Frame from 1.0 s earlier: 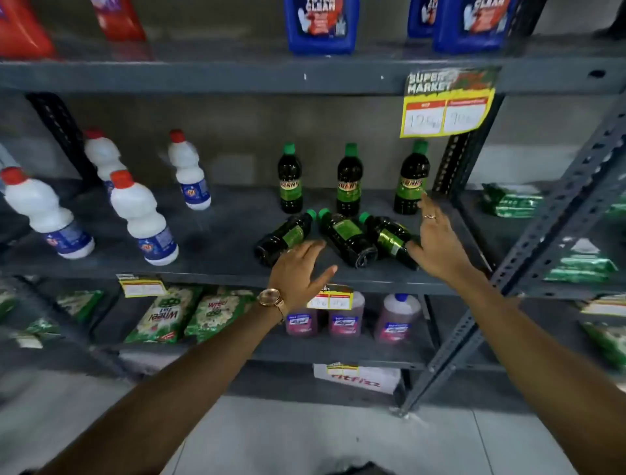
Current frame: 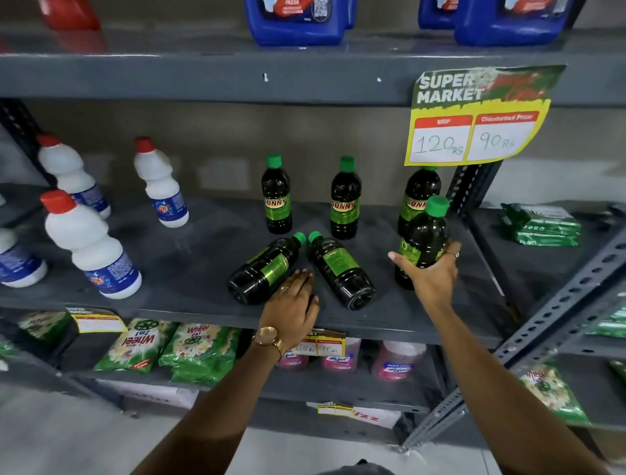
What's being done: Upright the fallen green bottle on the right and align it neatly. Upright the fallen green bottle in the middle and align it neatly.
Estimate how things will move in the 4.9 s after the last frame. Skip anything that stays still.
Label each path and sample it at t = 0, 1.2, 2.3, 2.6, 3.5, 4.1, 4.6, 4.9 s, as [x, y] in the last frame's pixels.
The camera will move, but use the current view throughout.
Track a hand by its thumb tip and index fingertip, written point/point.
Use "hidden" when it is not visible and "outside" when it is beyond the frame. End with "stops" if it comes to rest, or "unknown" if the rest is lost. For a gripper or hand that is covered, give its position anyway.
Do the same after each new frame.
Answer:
dark bottle with green cap and label: [423, 245] [420, 241] [445, 287] stops
dark bottle with green cap and label: [341, 270] [341, 270] [341, 270] [341, 270] [353, 249] [359, 246] [355, 249] [354, 273]
left hand: [315, 296]/[309, 272] [316, 298]/[311, 276] [318, 299]/[309, 280] [309, 311]/[310, 285] [228, 272]/[228, 250] stops
right hand: [392, 254]/[433, 241] [382, 261]/[425, 248] [412, 335]/[441, 303] [419, 346]/[477, 318] [323, 252]/[368, 243] [329, 273]/[363, 254] [327, 286]/[359, 260] [327, 317]/[352, 289]

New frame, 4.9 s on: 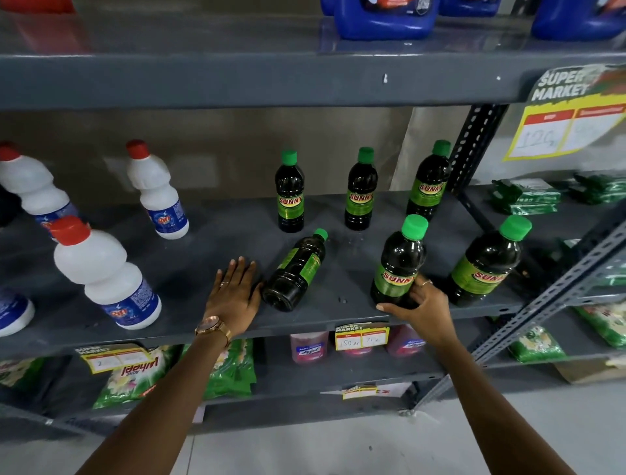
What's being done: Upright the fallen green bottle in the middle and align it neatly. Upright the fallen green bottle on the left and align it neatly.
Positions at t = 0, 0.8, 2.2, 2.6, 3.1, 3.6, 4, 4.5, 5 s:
dark bottle with green cap and label: [296, 270] [296, 270] [301, 238] [298, 242] [296, 240] [298, 268] [299, 275] stops
left hand: [258, 282]/[251, 259] [251, 291]/[252, 265] [250, 287]/[224, 260] [250, 287]/[224, 261] [249, 288]/[225, 260] [250, 289]/[227, 262] [250, 287]/[227, 261] [268, 336]/[253, 306] [380, 338]/[348, 296]
right hand: [378, 310]/[392, 279] [398, 315]/[434, 290] [275, 271]/[303, 251] [268, 273]/[304, 248] [279, 277]/[304, 249] [289, 318]/[305, 284] [294, 327]/[307, 286] [363, 335]/[386, 316] [375, 315]/[391, 283]

